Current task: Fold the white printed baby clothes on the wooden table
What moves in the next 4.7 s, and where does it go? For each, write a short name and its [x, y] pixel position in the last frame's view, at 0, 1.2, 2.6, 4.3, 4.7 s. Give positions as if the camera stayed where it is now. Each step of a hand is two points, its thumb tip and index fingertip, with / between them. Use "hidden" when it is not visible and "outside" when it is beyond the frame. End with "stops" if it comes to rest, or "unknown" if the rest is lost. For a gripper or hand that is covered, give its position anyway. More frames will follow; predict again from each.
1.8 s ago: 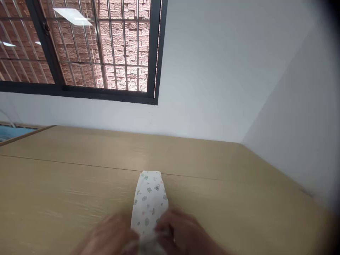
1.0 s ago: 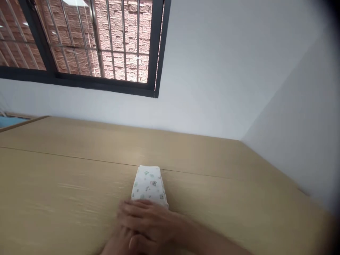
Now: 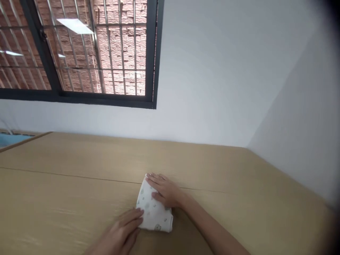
white printed baby pants: [155, 205] [156, 181] [155, 180] [160, 190] [161, 191]
left hand: [137, 228]/[144, 220] [149, 179]/[150, 180] [153, 187]/[152, 171] [169, 215]/[171, 206] unknown
right hand: [154, 194]/[146, 180] [167, 182]/[165, 180] [157, 185]/[156, 171] [156, 182]/[153, 170] [153, 202]/[143, 194]

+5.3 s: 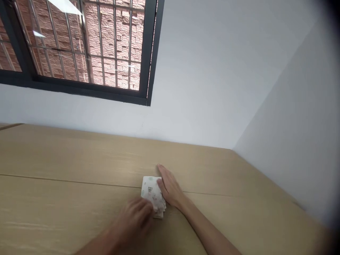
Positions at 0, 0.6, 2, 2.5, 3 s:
white printed baby pants: [153, 196] [153, 196] hidden hidden [130, 252]
left hand: [151, 212]/[153, 214] [148, 197]/[141, 202] unknown
right hand: [159, 180]/[158, 166] [158, 183]/[158, 181] unknown

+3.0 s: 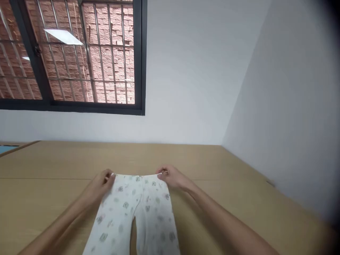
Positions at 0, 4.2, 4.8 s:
white printed baby pants: [136, 209] [131, 211] [128, 211]
left hand: [115, 174]/[112, 181] [116, 253]/[121, 250] [116, 244]/[121, 234]
right hand: [158, 176]/[158, 176] [126, 194]/[122, 183] [141, 242]/[132, 239]

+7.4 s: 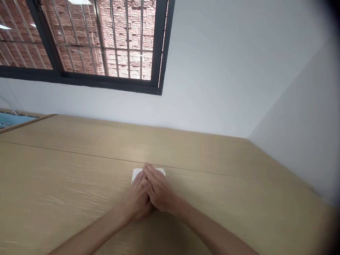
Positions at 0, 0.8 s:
left hand: [152, 190]/[158, 173] [138, 180]/[144, 174]
right hand: [146, 181]/[142, 168] [159, 180]/[153, 172]

